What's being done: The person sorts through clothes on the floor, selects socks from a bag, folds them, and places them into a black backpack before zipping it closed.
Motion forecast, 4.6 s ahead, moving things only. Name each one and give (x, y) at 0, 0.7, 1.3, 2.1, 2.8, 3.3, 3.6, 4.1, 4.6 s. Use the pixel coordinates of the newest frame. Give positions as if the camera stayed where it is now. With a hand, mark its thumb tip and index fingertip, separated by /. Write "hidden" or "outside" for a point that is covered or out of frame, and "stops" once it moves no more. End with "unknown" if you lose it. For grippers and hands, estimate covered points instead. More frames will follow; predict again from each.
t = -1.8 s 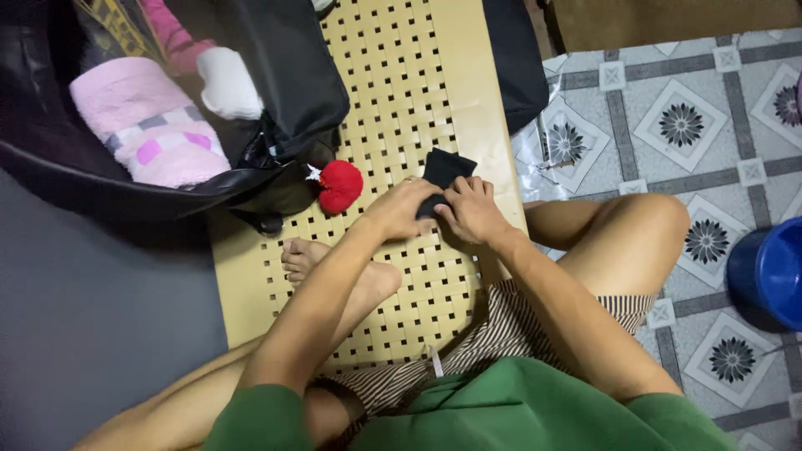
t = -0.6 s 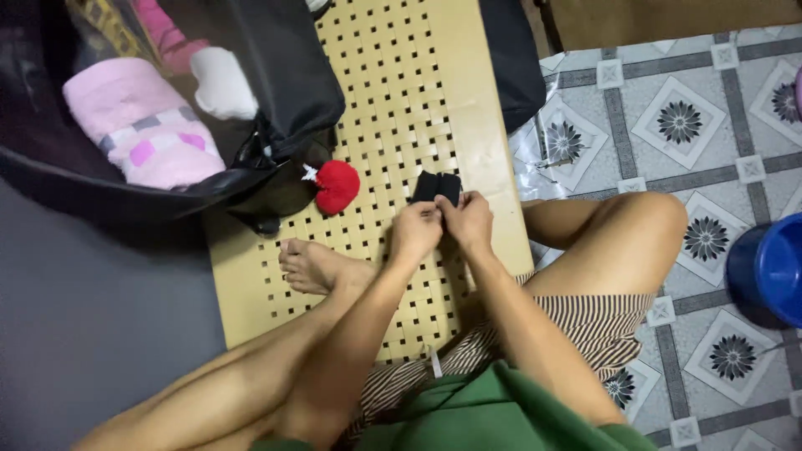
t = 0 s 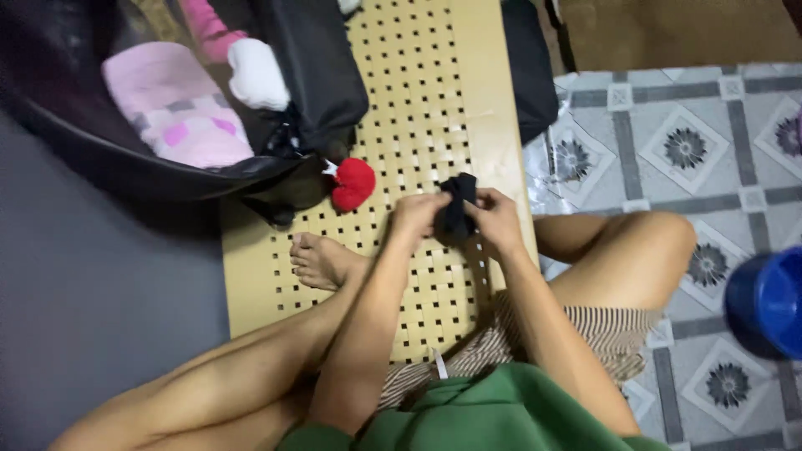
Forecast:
black socks: (457, 203) (465, 183) (438, 189) (443, 176) (317, 34) (232, 93) (225, 118) (262, 129) (262, 129)
left hand: (443, 195)/(445, 199) (446, 186)/(448, 184) (419, 143)/(430, 148) (450, 194)/(441, 177) (406, 203)/(416, 214) (431, 191)/(432, 200) (400, 198)/(415, 188) (420, 191)/(429, 209) (428, 197)/(433, 219)
right hand: (464, 201)/(467, 194) (470, 185)/(474, 178) (461, 178)/(449, 173) (456, 180)/(453, 184) outside/(320, 12) (202, 108)/(197, 55) (200, 105)/(202, 96) (278, 111)/(277, 100) (365, 43)/(354, 28)

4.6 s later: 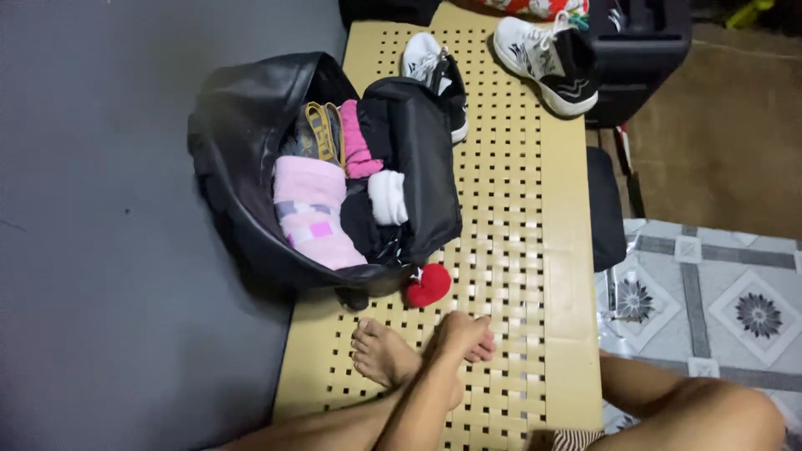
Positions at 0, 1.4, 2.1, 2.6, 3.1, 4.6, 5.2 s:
black backpack with red heart charm: (326, 175) (377, 212) (402, 228) (410, 223) (404, 210) (425, 230) (415, 209)
left hand: (486, 321)/(488, 343) (261, 169)/(236, 141) (295, 201)/(262, 111) (274, 184)/(270, 109) (268, 191)/(310, 120) (339, 178)/(321, 173) (340, 230)/(282, 229)
right hand: (510, 240)/(498, 220) (449, 329)/(441, 291) (370, 385)/(363, 357) (414, 406)/(411, 374) (449, 363)/(433, 373) (413, 201)/(389, 199) (526, 227)/(517, 230)

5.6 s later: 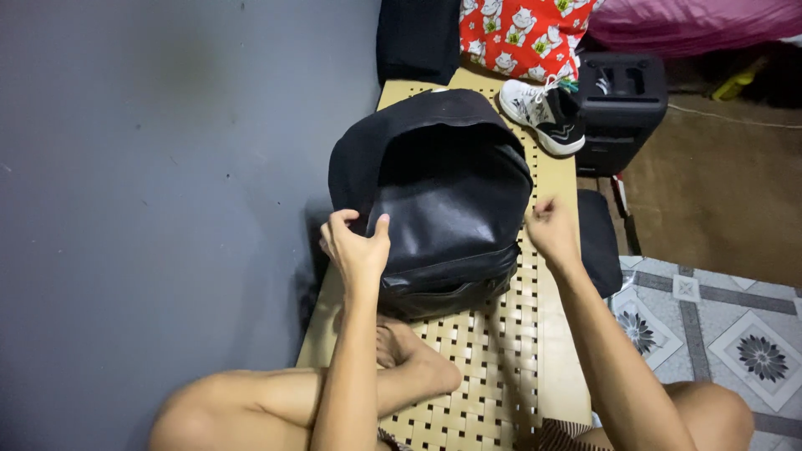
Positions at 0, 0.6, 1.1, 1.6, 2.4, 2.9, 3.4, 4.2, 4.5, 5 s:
black backpack with red heart charm: (431, 203) (435, 198) (432, 213) (436, 219) (433, 219) (436, 212) (438, 207) (412, 205) (407, 201) (419, 199)
left hand: (382, 215)/(352, 210) (382, 273)/(373, 244) (371, 319)/(378, 307) (386, 339)/(380, 321) (384, 336)/(379, 319) (381, 313)/(389, 288) (386, 188)/(374, 180) (402, 165)/(393, 159) (491, 146)/(473, 118) (494, 153)/(479, 150)
right hand: (518, 212)/(515, 220) (540, 271)/(530, 263) (543, 303)/(517, 283) (550, 307)/(521, 294) (544, 304)/(519, 288) (556, 265)/(550, 253) (521, 219)/(517, 227) (495, 117)/(504, 138) (490, 126)/(504, 143) (495, 174)/(495, 161)

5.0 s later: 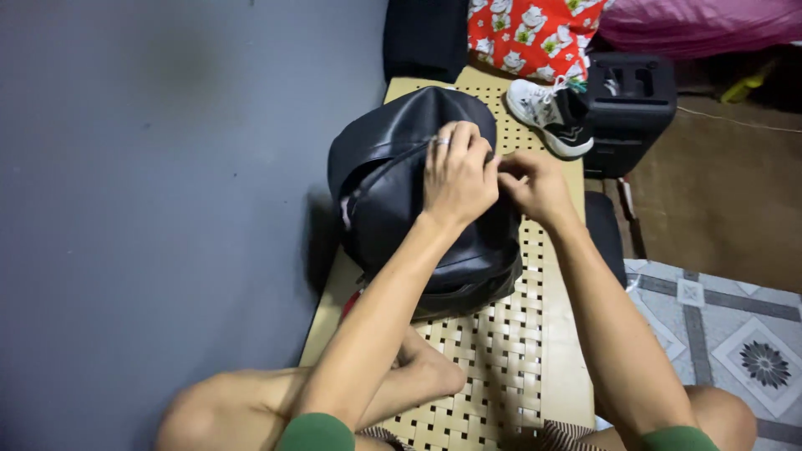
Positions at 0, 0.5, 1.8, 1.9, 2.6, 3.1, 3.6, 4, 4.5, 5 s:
left hand: (500, 159)/(485, 156) (328, 221)/(318, 213) (361, 152)/(368, 182) (347, 155)/(353, 184) (363, 206)/(366, 209) (357, 195)/(347, 188) (334, 203)/(324, 203) (443, 154)/(435, 127) (418, 152)/(408, 155) (462, 309)/(447, 278)
right hand: (500, 179)/(500, 166) (515, 169)/(519, 163) (559, 130)/(553, 143) (557, 118)/(553, 132) (355, 204)/(349, 182) (357, 180)/(370, 178) (435, 149)/(450, 159) (459, 152)/(472, 161) (530, 180)/(534, 183) (481, 274)/(500, 270)

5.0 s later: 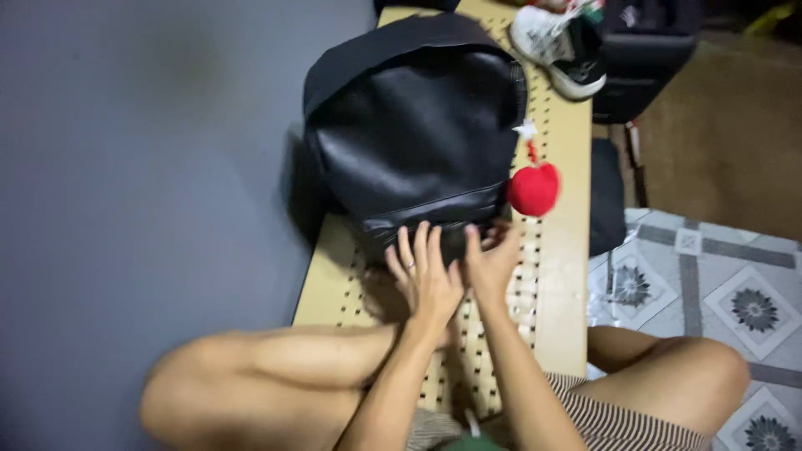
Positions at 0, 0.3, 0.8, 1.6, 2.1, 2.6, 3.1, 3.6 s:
black backpack with red heart charm: (416, 140) (414, 148) (415, 144) (407, 144) (407, 144) (419, 149) (417, 154) (332, 125)
left hand: (453, 265)/(437, 234) (448, 274)/(433, 234) (464, 263)/(432, 237) (475, 233)/(468, 230) (437, 235)/(431, 238) (359, 252)/(355, 265) (405, 65)/(381, 55) (314, 27)/(291, 23)
right hand: (473, 229)/(494, 224) (473, 221)/(475, 228) (506, 231)/(502, 245) (496, 203)/(486, 228) (489, 206)/(487, 223) (500, 207)/(499, 225) (439, 285)/(477, 258) (391, 159)/(410, 151)

